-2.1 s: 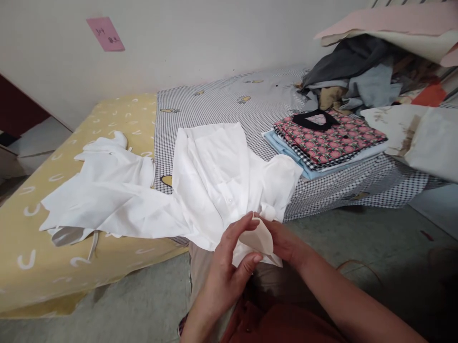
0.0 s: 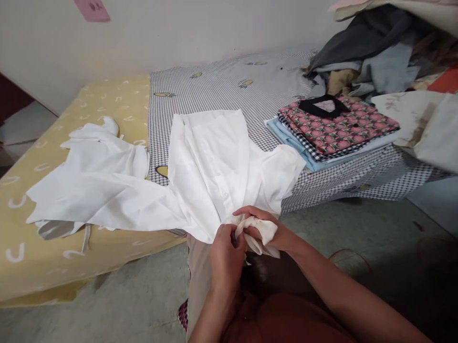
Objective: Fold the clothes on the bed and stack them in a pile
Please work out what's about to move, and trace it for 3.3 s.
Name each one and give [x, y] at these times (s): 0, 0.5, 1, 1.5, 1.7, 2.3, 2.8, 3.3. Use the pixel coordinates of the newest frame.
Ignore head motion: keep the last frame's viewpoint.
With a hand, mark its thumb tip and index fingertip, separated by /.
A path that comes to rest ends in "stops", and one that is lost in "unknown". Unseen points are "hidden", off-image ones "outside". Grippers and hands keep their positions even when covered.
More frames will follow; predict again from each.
left hand: [238, 232]/[239, 235] [249, 237]/[252, 232] [242, 231]/[238, 220] [224, 223]/[226, 224] [220, 226]/[222, 225] [202, 234]/[204, 235] [207, 242]/[204, 235] [211, 221]/[208, 213]
right hand: [242, 228]/[235, 213] [243, 218]/[245, 209] [242, 229]/[239, 211] [246, 236]/[237, 229] [256, 222]/[238, 219] [277, 211]/[280, 225] [260, 219]/[271, 239] [266, 203]/[256, 221]

